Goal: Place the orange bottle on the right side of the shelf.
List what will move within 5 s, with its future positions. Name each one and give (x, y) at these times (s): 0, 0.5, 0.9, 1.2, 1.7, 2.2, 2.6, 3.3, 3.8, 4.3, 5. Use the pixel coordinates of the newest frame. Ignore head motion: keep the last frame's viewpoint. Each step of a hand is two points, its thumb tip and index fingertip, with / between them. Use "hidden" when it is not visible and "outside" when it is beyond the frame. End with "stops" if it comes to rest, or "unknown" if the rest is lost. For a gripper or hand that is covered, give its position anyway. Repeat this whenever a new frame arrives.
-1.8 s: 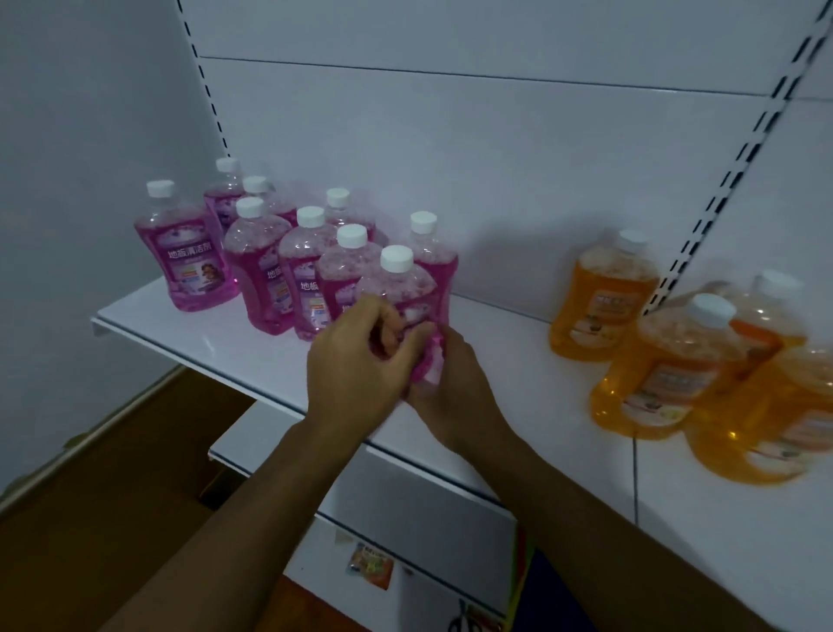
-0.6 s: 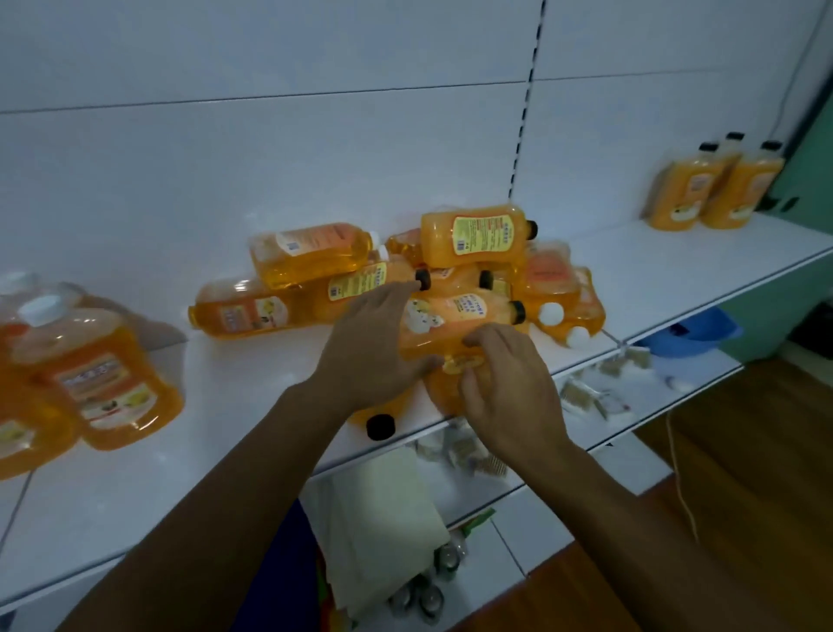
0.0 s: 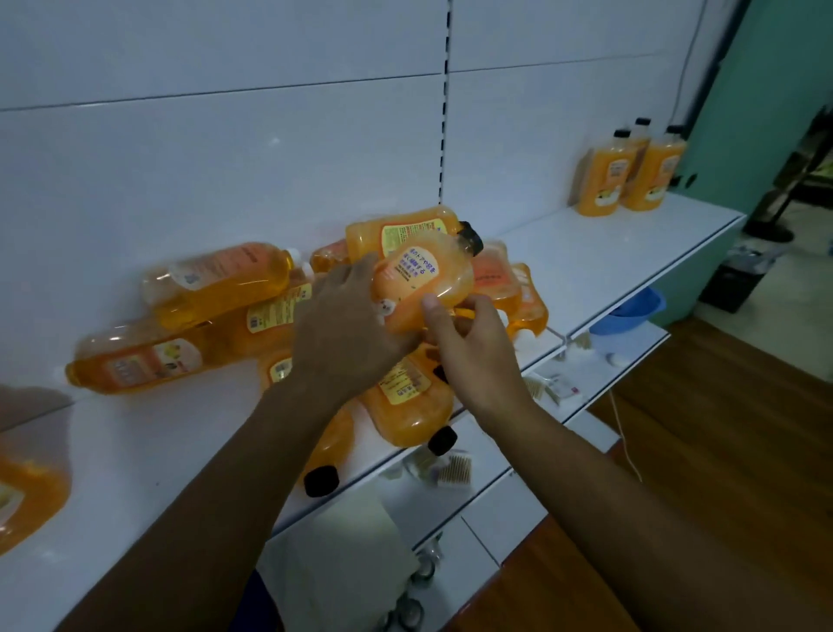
orange bottle with black cap: (419, 278) (579, 214) (667, 208) (645, 199) (614, 189) (610, 196) (610, 196) (610, 196) (610, 196) hidden hidden
orange bottle with white cap: (492, 274) (492, 274) (492, 274) (492, 274) (492, 274) (492, 274) (489, 273) (529, 215) (555, 189) (540, 200) (204, 465)
left hand: (425, 322)/(373, 247) (601, 250)/(537, 190) (682, 226)/(649, 196) (658, 208)/(638, 190) (638, 185)/(610, 180) (589, 244)/(564, 229) (524, 284)/(474, 271) (563, 209)/(517, 190) (561, 180)/(537, 154) (547, 191)/(512, 165) (182, 503)/(64, 490)
right hand: (426, 292)/(442, 293) (588, 208)/(591, 206) (682, 193)/(684, 182) (654, 189)/(661, 171) (631, 181)/(647, 158) (579, 248)/(572, 223) (505, 281)/(488, 231) (537, 234)/(523, 208) (570, 206)/(555, 193) (574, 213)/(534, 204) (246, 516)/(205, 453)

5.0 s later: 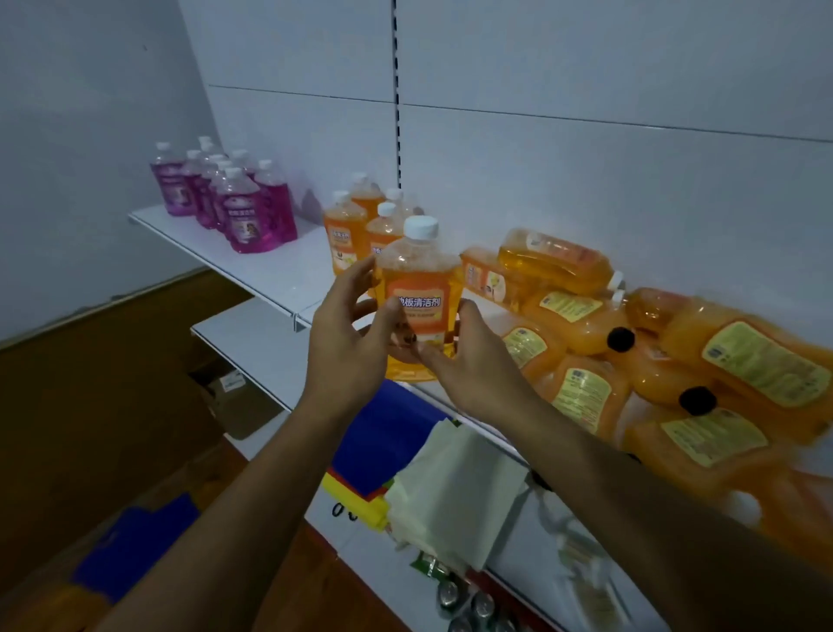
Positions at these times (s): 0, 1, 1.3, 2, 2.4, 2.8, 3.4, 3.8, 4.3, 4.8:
orange bottle with white cap: (419, 300) (392, 245) stops
orange bottle with white cap: (557, 262) (557, 262) (557, 262) (553, 219) (499, 234) (451, 262) (386, 283) stops
orange bottle with black cap: (523, 348) (523, 348) (523, 348) (523, 348) (523, 348) (523, 348) (523, 348) (523, 348) (506, 355) (509, 294)
left hand: (395, 293)/(379, 252) (377, 271)/(363, 253) (474, 286)/(478, 258) (548, 241)/(539, 199) (483, 226)/(500, 221) (435, 253)/(447, 237) (378, 293)/(368, 268) (439, 352)/(465, 317) (502, 387)/(529, 330) (496, 267)/(504, 274)
right hand: (410, 336)/(429, 304) (417, 290)/(444, 265) (500, 283)/(514, 275) (578, 290)/(600, 269) (486, 277)/(505, 250) (442, 298)/(457, 266) (387, 316)/(407, 299) (488, 289)/(488, 276) (526, 339)/(515, 309) (498, 290)/(521, 272)

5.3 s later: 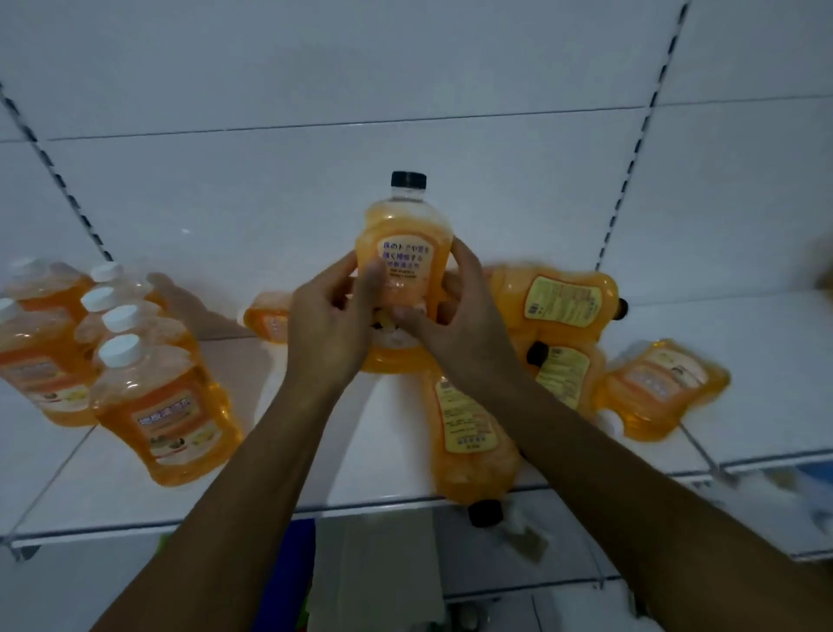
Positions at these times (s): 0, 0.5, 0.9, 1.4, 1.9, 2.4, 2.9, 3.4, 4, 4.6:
orange bottle with black cap: (404, 274) (774, 287) outside outside outside outside outside hidden hidden hidden
orange bottle with white cap: (657, 388) (657, 388) (657, 388) (657, 388) (669, 386) (670, 401) (688, 380) (694, 389) (363, 513) (11, 505)
left hand: (377, 252)/(394, 249) (782, 270)/(804, 269) outside outside (705, 407)/(651, 337) (695, 417)/(676, 333) (711, 381)/(629, 361) (698, 362)/(646, 332) (334, 494)/(279, 461) outside
right hand: (391, 306)/(438, 236) (783, 314)/outside outside outside (683, 424)/(672, 350) (680, 427)/(679, 365) (724, 407)/(737, 371) (760, 397)/(721, 351) (400, 577)/(380, 513) outside/(44, 470)

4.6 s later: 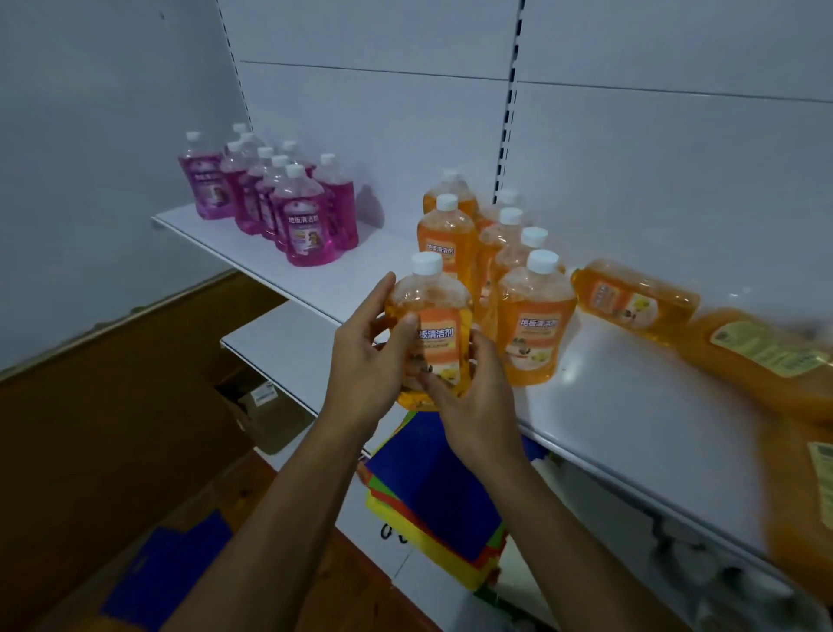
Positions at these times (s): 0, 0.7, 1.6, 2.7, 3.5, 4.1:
orange bottle with white cap: (429, 332) (438, 292) (438, 292) (438, 292) (438, 292) hidden
orange bottle with black cap: (800, 502) (800, 502) (821, 504) (789, 449) (827, 424) outside
left hand: (408, 308)/(392, 267) (433, 296)/(421, 282) (798, 490)/outside outside outside unknown
right hand: (420, 363)/(454, 321) (462, 364)/(456, 351) outside outside outside unknown

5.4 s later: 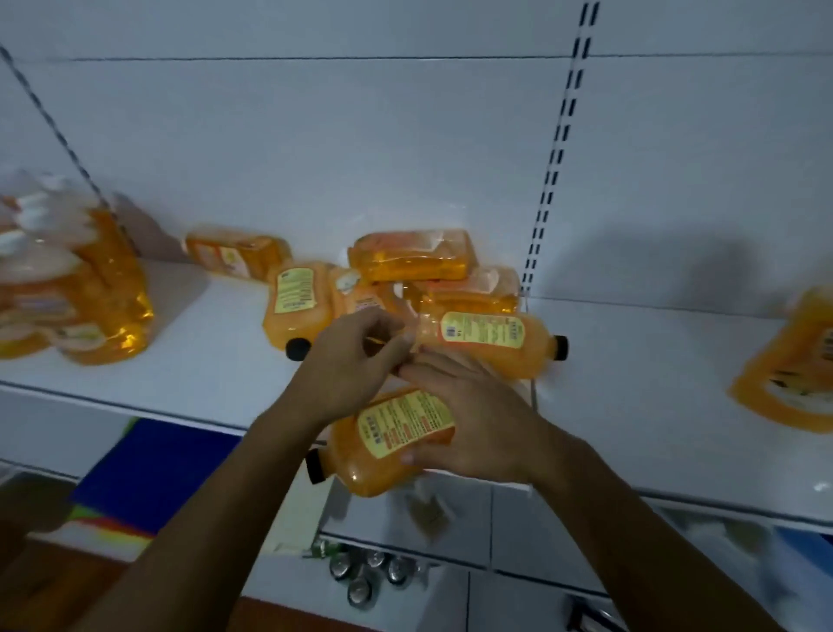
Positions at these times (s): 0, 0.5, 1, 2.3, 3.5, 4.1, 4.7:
orange bottle with black cap: (391, 437) (372, 390) (444, 342) (774, 375) stops
orange bottle with black cap: (488, 341) (488, 341) (488, 341) (488, 341) (365, 331) (477, 320) (674, 274)
left hand: (414, 330)/(410, 333) (312, 300)/(372, 337) (422, 329)/(406, 269) (572, 327)/(572, 274) (338, 303)/(356, 273) (451, 300)/(464, 271) (640, 275)/(652, 248)
right hand: (396, 448)/(389, 359) (379, 431)/(391, 366) (490, 316)/(446, 318) (632, 380)/(667, 335) (405, 304)/(390, 282) (519, 324)/(539, 280) (680, 294)/(715, 261)

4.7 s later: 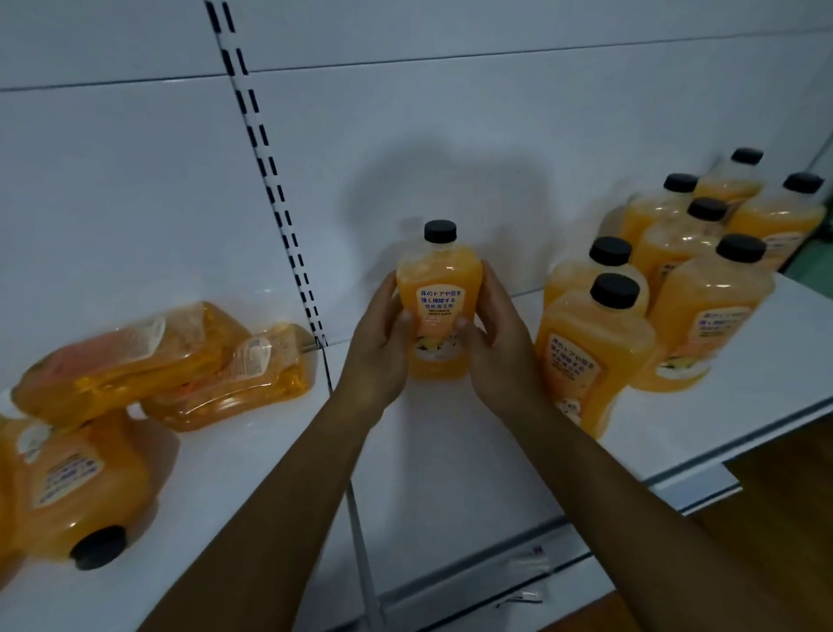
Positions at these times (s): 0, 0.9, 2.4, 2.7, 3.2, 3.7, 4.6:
orange bottle with black cap: (439, 302) (342, 378) (342, 378) hidden hidden hidden hidden
orange bottle with white cap: (128, 365) (128, 365) outside outside outside outside outside
left hand: (414, 304)/(417, 270) (14, 492)/(30, 453) outside outside outside outside outside
right hand: (458, 310)/(477, 266) (123, 497)/(156, 429) outside outside outside outside outside

